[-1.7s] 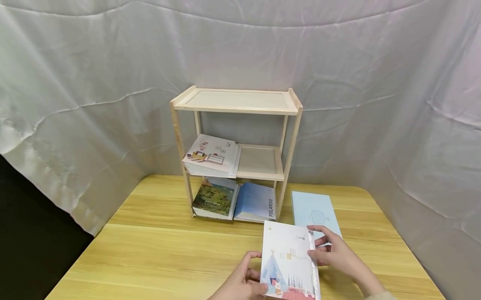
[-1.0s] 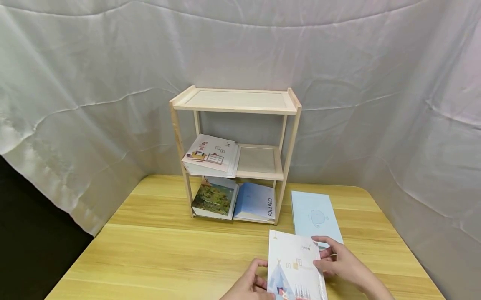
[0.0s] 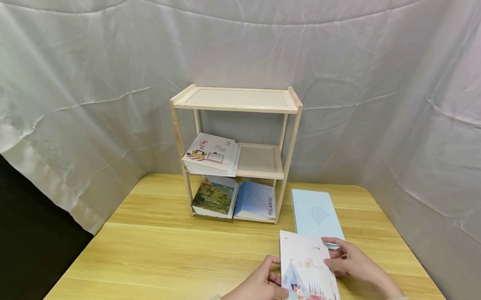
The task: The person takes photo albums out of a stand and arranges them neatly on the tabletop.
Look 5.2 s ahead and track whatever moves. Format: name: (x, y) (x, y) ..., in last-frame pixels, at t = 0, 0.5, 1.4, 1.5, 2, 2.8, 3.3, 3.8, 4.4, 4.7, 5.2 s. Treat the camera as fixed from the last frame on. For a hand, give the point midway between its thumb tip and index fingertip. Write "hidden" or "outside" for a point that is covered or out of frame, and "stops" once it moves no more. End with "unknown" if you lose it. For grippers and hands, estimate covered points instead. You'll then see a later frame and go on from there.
white photo album with blue tent illustration: (307, 268) (308, 264) (299, 266) stops
left hand: (287, 278) (288, 273) (278, 275) (278, 275) (277, 274) (278, 275) (277, 278) (278, 274) (272, 267) (263, 259) (250, 237)
right hand: (325, 251) (325, 245) (313, 248) (313, 248) (312, 247) (313, 248) (312, 247) (312, 244) (309, 240) (304, 235) (295, 221)

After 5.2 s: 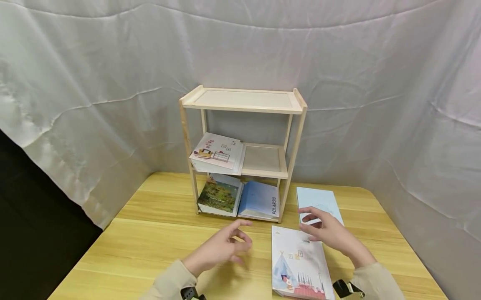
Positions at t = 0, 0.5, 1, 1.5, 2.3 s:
left hand: (254, 234) (240, 214) (222, 192) (201, 173) (194, 166)
right hand: (298, 220) (288, 210) (278, 201) (271, 190) (254, 165)

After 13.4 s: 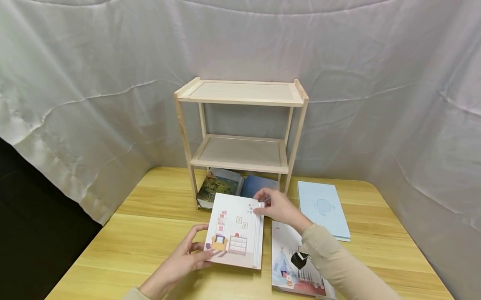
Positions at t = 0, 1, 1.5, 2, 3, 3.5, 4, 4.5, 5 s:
white photo album with yellow armchair room illustration: (234, 231) (234, 240) (235, 242) (234, 243) stops
left hand: (213, 240) (215, 248) (217, 250) stops
right hand: (255, 206) (255, 218) (256, 220) (255, 221) (252, 225) stops

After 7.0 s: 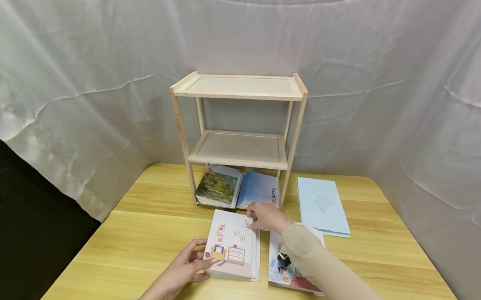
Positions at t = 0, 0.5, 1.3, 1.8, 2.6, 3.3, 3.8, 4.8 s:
left hand: (214, 252) (214, 251) (210, 245) (205, 230) (201, 214) (200, 205) (201, 203) (204, 199)
right hand: (250, 224) (249, 223) (248, 222) (246, 216) (243, 199) (240, 184) (238, 177) (238, 169)

